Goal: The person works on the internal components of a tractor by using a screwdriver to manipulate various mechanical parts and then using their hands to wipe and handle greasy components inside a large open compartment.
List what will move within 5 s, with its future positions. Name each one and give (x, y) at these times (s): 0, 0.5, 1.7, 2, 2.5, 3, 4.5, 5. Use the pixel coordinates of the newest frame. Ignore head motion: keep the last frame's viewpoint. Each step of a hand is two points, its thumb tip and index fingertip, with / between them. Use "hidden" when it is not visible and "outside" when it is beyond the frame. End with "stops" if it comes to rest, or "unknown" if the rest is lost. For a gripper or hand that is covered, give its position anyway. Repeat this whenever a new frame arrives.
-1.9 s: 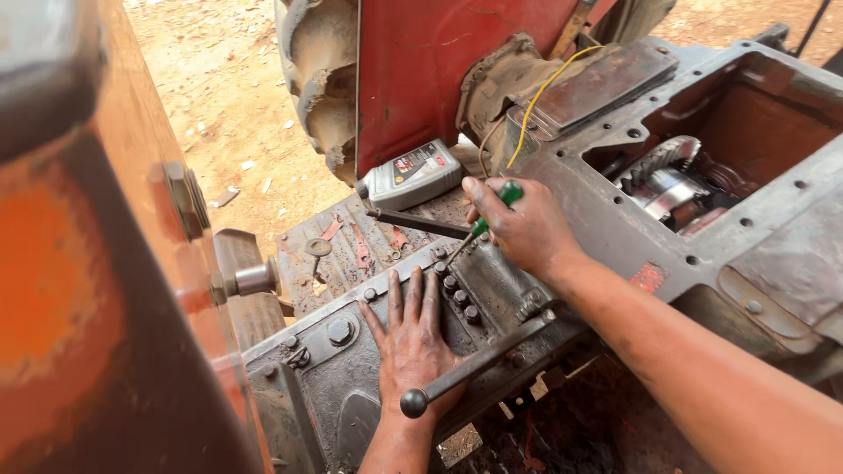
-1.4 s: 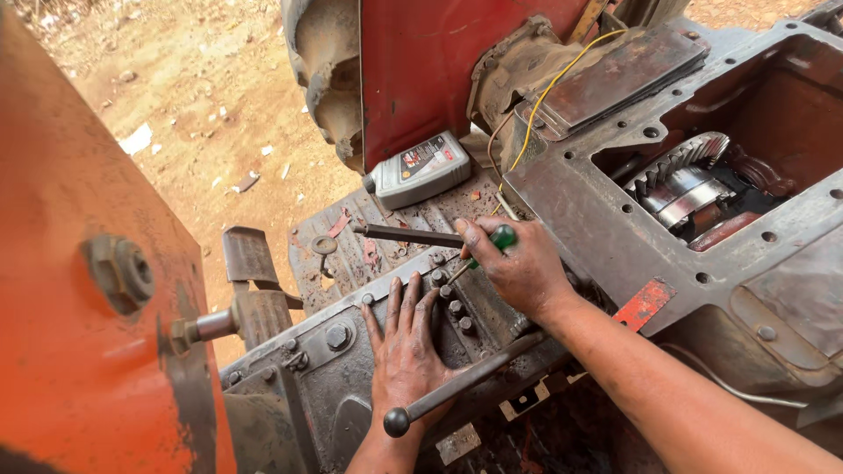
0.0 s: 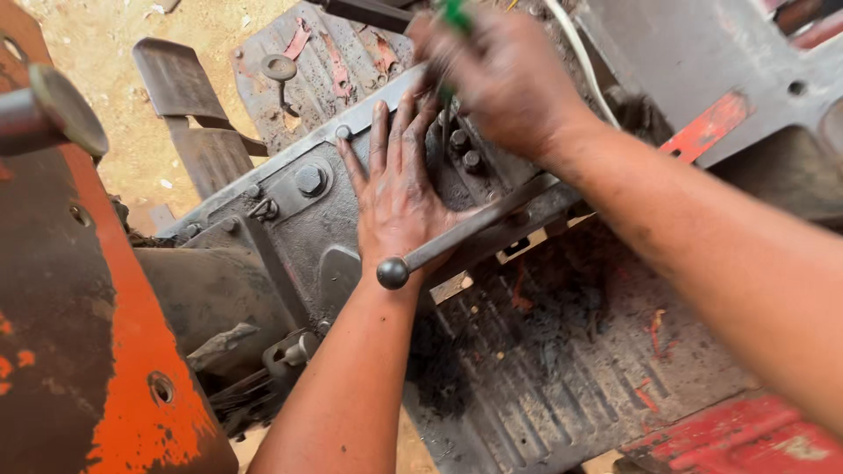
green-handled screwdriver: (449, 66) hidden (516, 59) (491, 45) (495, 52) (496, 56) (485, 72) (500, 171)
left hand: (507, 223)/(419, 112) (512, 214)/(426, 113) (519, 211)/(436, 126) (526, 211)/(434, 120) (521, 216)/(440, 117) (527, 218)/(438, 118) (495, 182)/(427, 114) (489, 194)/(436, 120)

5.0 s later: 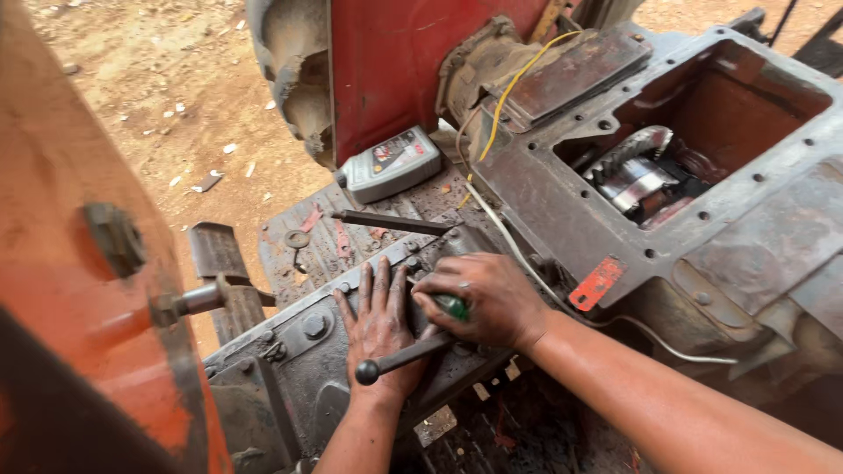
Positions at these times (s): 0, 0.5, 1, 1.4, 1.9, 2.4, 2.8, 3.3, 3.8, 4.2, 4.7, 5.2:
green-handled screwdriver: (440, 299) (416, 300) (420, 296) (408, 300) (407, 296) (427, 283) (438, 272) (444, 279) (449, 271) (419, 280) (429, 253) (449, 248)
left hand: (440, 317)/(397, 260) (426, 321)/(397, 280) (435, 296)/(399, 247) (430, 312)/(402, 259) (428, 306)/(389, 258) (441, 304)/(390, 250) (443, 295)/(388, 242) (449, 304)/(394, 248) (451, 301)/(399, 249) (451, 307)/(401, 246) (450, 307)/(399, 250) (457, 311)/(400, 260)
right hand: (416, 297)/(422, 291) (396, 301)/(403, 287) (388, 295)/(412, 290) (388, 298)/(407, 288) (385, 296)/(408, 297) (404, 278)/(405, 265) (414, 262)/(422, 262) (419, 270)/(429, 268) (425, 264)/(431, 256) (391, 276)/(415, 278) (405, 246)/(421, 252) (433, 220)/(441, 241)

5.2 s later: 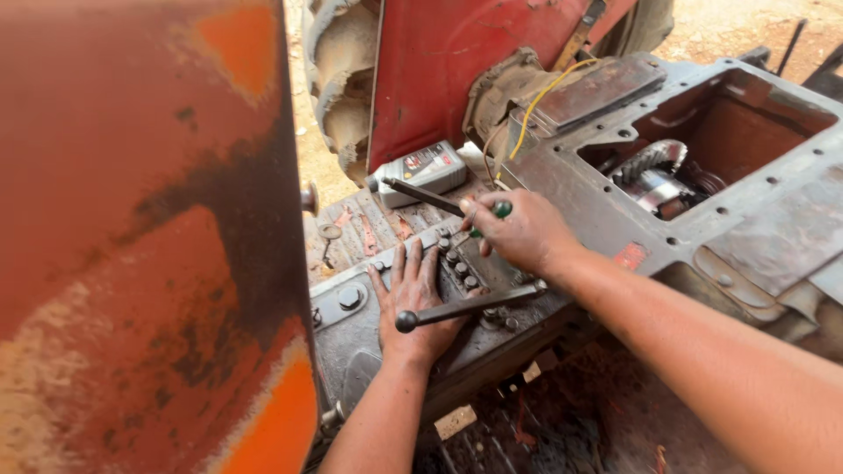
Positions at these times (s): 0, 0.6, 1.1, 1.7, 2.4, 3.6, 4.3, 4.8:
green-handled screwdriver: (479, 228) (503, 260) (499, 252) (504, 256) (501, 259) stops
black greasy rag: (441, 463) (441, 463) (441, 463) (441, 463) outside (426, 269) (427, 302) (471, 334)
left hand: (481, 294)/(428, 243) (481, 297)/(431, 247) (476, 424)/(442, 376) (437, 460)/(418, 439) (441, 447)/(429, 435) (448, 307)/(444, 290) (426, 303)/(399, 276) (464, 339)/(456, 340)
right hand: (468, 198)/(471, 223) (489, 266)/(475, 252) (492, 258)/(477, 246) (490, 260)/(474, 249) (486, 266)/(472, 256) (488, 264)/(471, 253) (488, 262)/(471, 250) (477, 249)/(470, 235)

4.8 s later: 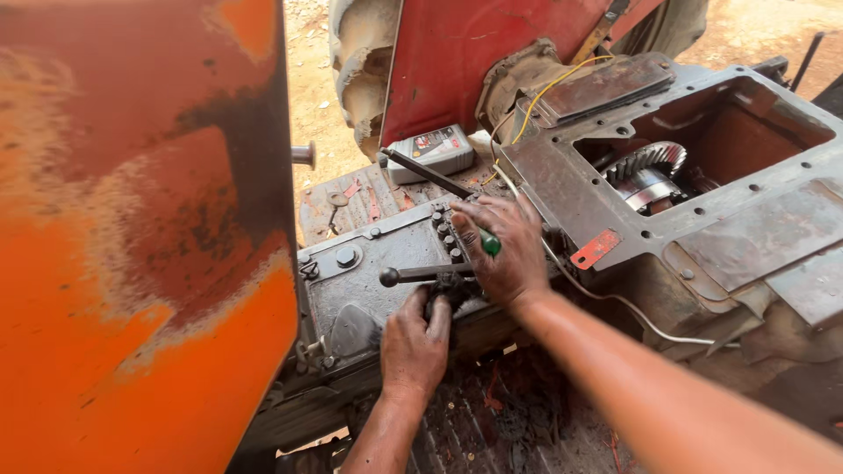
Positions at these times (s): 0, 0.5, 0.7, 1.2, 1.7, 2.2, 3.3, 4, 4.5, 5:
green-handled screwdriver: (479, 236) (402, 319) (355, 301) (370, 248) (420, 252) stops
black greasy rag: (445, 292) (417, 280) (514, 278) (463, 206) (453, 245) (463, 227) (487, 300) (760, 286) (806, 197) (837, 96)
left hand: (441, 299)/(436, 301) (372, 261)/(416, 253) (365, 267)/(385, 248) (374, 257)/(375, 255) (426, 257)/(413, 241) (425, 258)/(409, 249) stops
right hand: (459, 220)/(457, 209) (417, 337)/(433, 267) (514, 269)/(515, 226) (467, 210)/(472, 201) (454, 235)/(469, 233) (459, 233)/(460, 225) (495, 319)/(507, 283) (693, 307)/(661, 303) (715, 260)/(719, 250) (604, 265)/(613, 255)

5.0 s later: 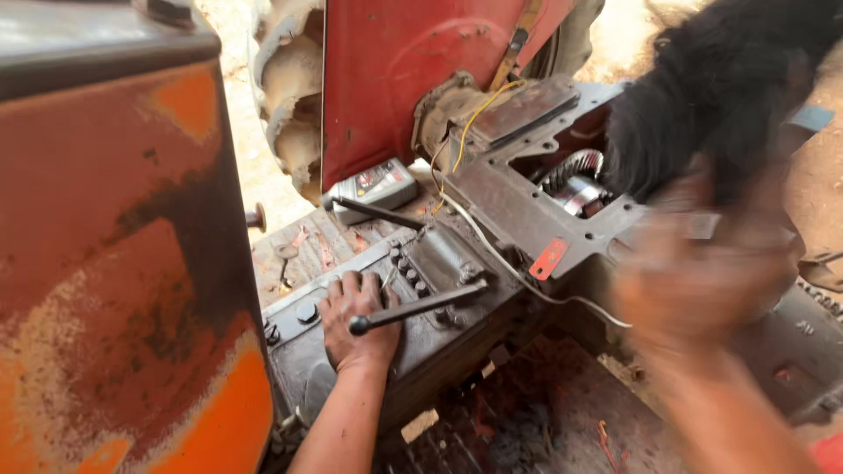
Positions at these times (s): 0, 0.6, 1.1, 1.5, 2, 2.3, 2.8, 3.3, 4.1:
black greasy rag: (711, 99) (482, 222) (443, 212) (447, 216) (441, 157) (443, 209) (495, 298) (487, 318) (419, 424)
right hand: (559, 268)/(565, 257) (471, 255)/(475, 228) (390, 222)/(432, 217) (431, 261)/(458, 265) (425, 148)/(438, 141) (429, 231)/(431, 206) (504, 275)/(520, 263) (503, 327)/(508, 305) (422, 419)/(412, 411)

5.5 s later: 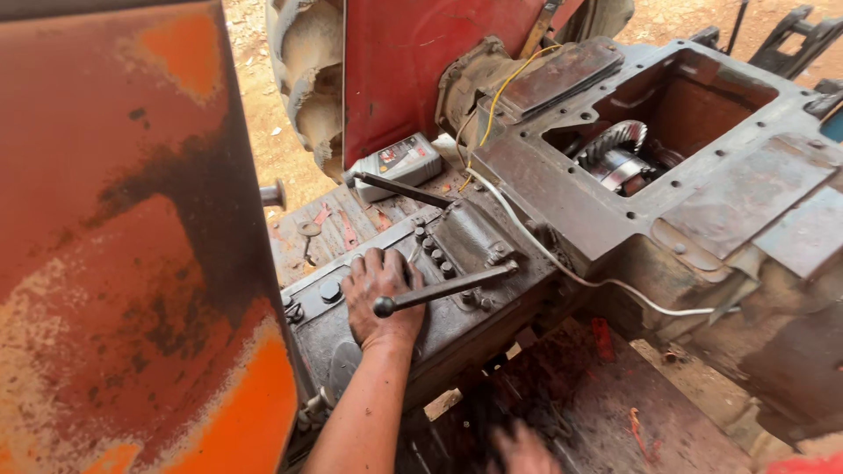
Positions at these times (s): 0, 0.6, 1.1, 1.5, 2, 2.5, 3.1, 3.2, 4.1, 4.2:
green-handled screwdriver: (410, 261) (416, 268) (410, 266) (411, 267) (408, 270) (407, 268) (358, 256) (360, 264) (374, 307) (377, 303)
black greasy rag: (485, 428) (444, 385) (454, 403) (462, 418) (472, 439) stops
left hand: (413, 272)/(396, 271) (417, 274)/(400, 272) (413, 272)/(399, 274) (420, 264)/(402, 271) (417, 263)/(400, 269) (416, 263)/(398, 268) (378, 243)/(370, 249) (375, 251)/(370, 252) (434, 347)/(400, 308) (464, 390)/(439, 352)
right hand: (468, 435)/(476, 411) (445, 396)/(445, 368) (482, 225)/(480, 235) (499, 166)/(504, 148) (533, 169)/(535, 138) (537, 174)/(539, 141) (538, 163)/(547, 127) (537, 164)/(546, 129) (578, 92)/(574, 88) (609, 66)/(585, 74)

